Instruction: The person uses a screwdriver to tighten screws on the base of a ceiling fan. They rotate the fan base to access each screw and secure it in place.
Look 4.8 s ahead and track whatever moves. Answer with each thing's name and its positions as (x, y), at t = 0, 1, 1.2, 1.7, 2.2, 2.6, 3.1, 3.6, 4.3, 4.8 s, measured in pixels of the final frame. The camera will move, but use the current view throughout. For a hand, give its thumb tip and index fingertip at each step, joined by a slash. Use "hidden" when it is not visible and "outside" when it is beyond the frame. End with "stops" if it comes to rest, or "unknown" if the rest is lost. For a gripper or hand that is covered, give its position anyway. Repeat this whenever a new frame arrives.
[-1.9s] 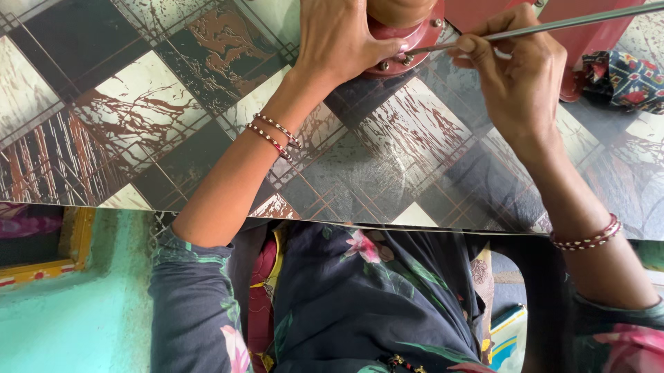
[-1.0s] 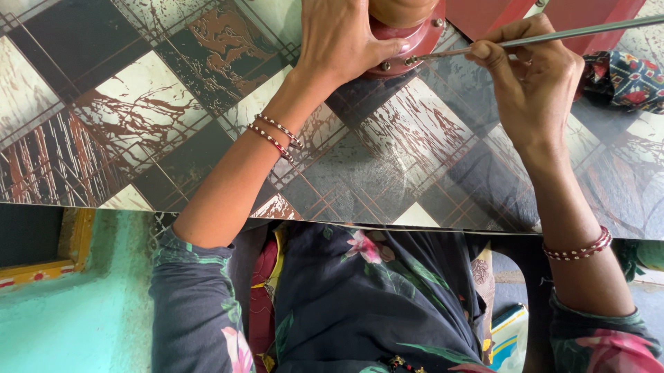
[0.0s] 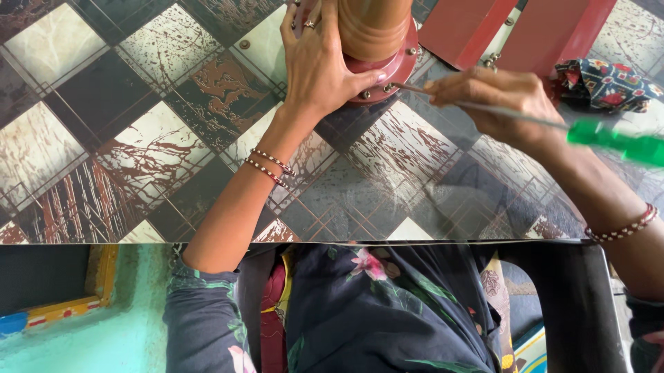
green-handled screwdriver: (524, 117) (548, 87) (543, 74) (461, 168) (402, 160) (406, 155) (414, 149) stops
red-brown ceiling fan base: (365, 39) (368, 44) (366, 43) (360, 45) (362, 50) (359, 47) (355, 44) (356, 29) (352, 31) (350, 31)
small metal screw: (389, 88) (391, 90) (388, 90) (398, 95) (398, 95) (398, 95) (398, 95) (440, 70) (492, 71) (485, 70)
left hand: (383, 71)/outside (384, 77)/outside (384, 75)/outside (378, 75)/outside (377, 72)/(340, 10) unknown
right hand: (446, 95)/(443, 98) (461, 87)/(463, 84) (452, 86)/(454, 83) (475, 118)/(448, 107) (455, 133)/(433, 124) (404, 134)/(399, 126) (455, 89)/(452, 79) (436, 87)/(441, 78) (496, 77)/(498, 70) (510, 58)/(504, 47)

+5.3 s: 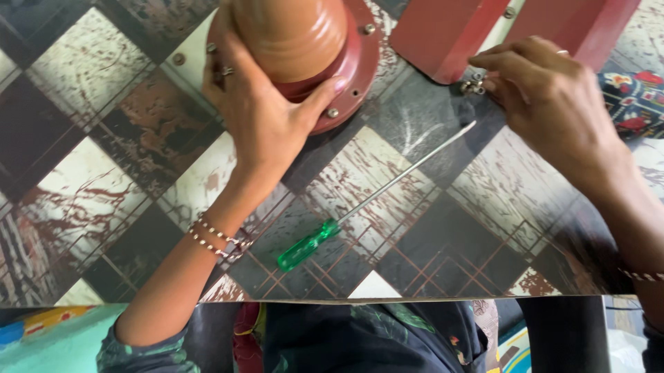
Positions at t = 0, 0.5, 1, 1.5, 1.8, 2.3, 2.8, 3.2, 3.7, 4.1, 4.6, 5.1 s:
green-handled screwdriver: (376, 195) (376, 195) (385, 208) (626, 82) (613, 93) (549, 59) (531, 63) (498, 52) (505, 38) (506, 40) (506, 43) (506, 45)
red-brown ceiling fan base: (293, 50) (310, 43) (323, 35) (328, 40) (326, 44) (323, 57) (322, 61) (322, 56) (296, 34) stops
small metal screw: (333, 113) (333, 113) (333, 113) (333, 113) (333, 113) (333, 113) (379, 89) (381, 88) (382, 91) hidden hidden hidden
left hand: (339, 88)/(232, 15) (331, 96)/outside (345, 75)/outside (340, 93)/outside (344, 93)/outside (342, 108)/outside (341, 110)/outside (345, 108)/outside (388, 78)/(370, 26) (547, 44)/(560, 40) (542, 30)/(534, 31) (482, 26)/(511, 6)
right hand: (482, 81)/(474, 66) (462, 171)/(442, 147) (492, 164)/(429, 158) (546, 114)/(549, 107) (536, 78)/(558, 76) (456, 66)/(479, 64) (448, 68)/(473, 71) (435, 64)/(459, 58) (424, 71)/(455, 65) (440, 77)/(453, 65) (436, 70)/(439, 73) (428, 73)/(427, 66)

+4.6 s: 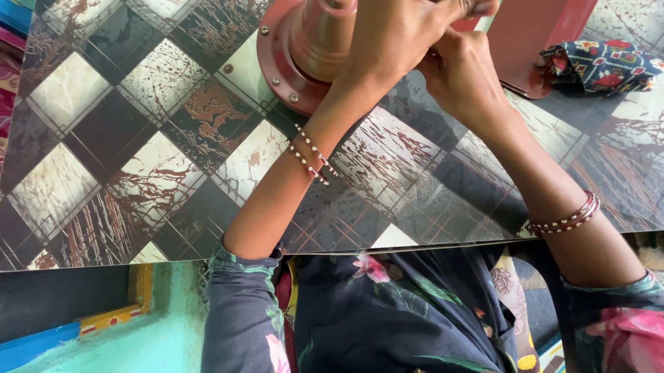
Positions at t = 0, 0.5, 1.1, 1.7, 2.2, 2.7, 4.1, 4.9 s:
green-handled screwdriver: (458, 10) (458, 10) (476, 1) outside (451, 9) (456, 13) (436, 32) (431, 36)
red-brown ceiling fan base: (316, 50) (316, 50) (316, 50) (316, 50) (334, 44) (331, 47) (330, 55) (333, 58)
left hand: outside (439, 3)/outside (458, 21)/(454, 5) (447, 21)/outside (372, 47)/outside (361, 51)/outside (362, 48)/(316, 5) (365, 52)/(321, 11)
right hand: (420, 51)/(423, 52) (413, 52)/(412, 47) (407, 61)/(409, 56) (409, 55)/(412, 54) (406, 45)/(406, 41) (447, 15)/(444, 14) (417, 42)/(419, 47) (421, 47)/(422, 49)

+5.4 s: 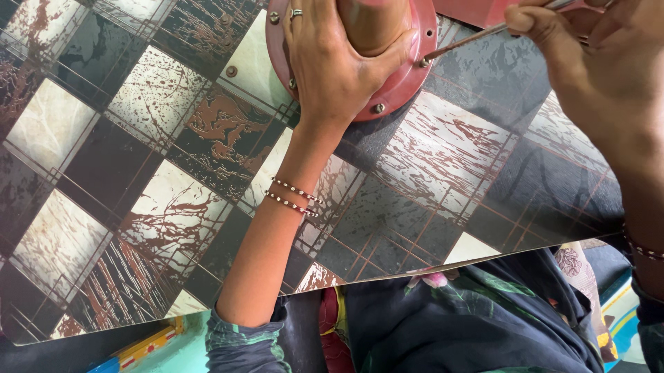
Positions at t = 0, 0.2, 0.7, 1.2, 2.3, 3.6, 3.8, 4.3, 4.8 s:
green-handled screwdriver: (548, 8) (548, 8) (563, 9) (556, 8) (543, 11) (544, 11) (545, 11) (571, 14) (539, 14)
right hand: (520, 30)/(520, 32) (522, 26)/(522, 29) (522, 31)/(527, 30) (513, 25)/(516, 25) (500, 27)/(509, 30) (489, 42)/(511, 31) (487, 44)/(504, 37) (479, 37)/(500, 39) (500, 29)/(507, 31)

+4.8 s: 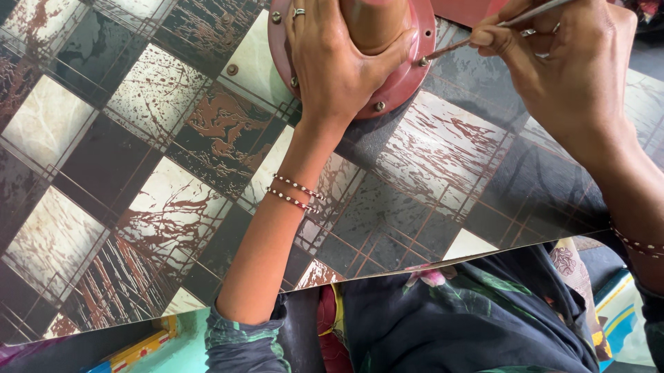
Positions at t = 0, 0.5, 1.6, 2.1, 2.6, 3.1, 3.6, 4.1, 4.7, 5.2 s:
green-handled screwdriver: (534, 12) (521, 12) (540, 15) (521, 13) (523, 12) (530, 13) (523, 13) (532, 10) (537, 12) (521, 68)
right hand: (497, 27)/(504, 29) (495, 24)/(502, 23) (473, 37)/(474, 35) (483, 30)/(478, 34) (503, 21)/(499, 15) (490, 29)/(499, 23) (499, 22)/(496, 14) (498, 24)/(507, 15) (514, 34)/(519, 21) (518, 50)/(514, 39)

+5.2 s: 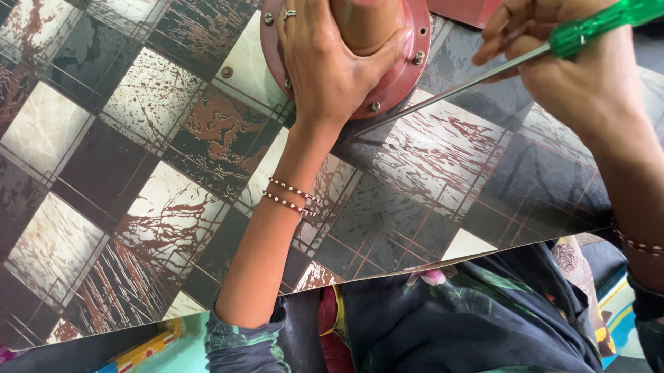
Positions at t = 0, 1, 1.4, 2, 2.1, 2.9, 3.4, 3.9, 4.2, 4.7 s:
green-handled screwdriver: (514, 63) (463, 102) (469, 114) (469, 114) (469, 114) (469, 114) (469, 114) (496, 122) (501, 120) (528, 150)
red-brown ceiling fan base: (356, 37) (351, 35) (349, 39) (349, 39) (349, 40) (347, 43) (338, 39) (343, 32) stops
small metal screw: (418, 58) (418, 58) (402, 59) (413, 64) (415, 64) (506, 34) hidden hidden hidden hidden
left hand: (405, 27)/outside (399, 26)/outside (399, 31)/outside (398, 35)/outside (397, 34)/outside (397, 39)/outside (390, 21)/outside (375, 59)/outside (376, 70)/outside (380, 63)/outside
right hand: (511, 46)/(506, 35) (471, 86)/(475, 71) (410, 60)/(428, 45) (423, 68)/(425, 52) (425, 64)/(432, 47) (521, 31)/(529, 24) (559, 28)/(554, 23) (528, 115)/(509, 107) (526, 130)/(524, 112) (508, 135)/(556, 93)

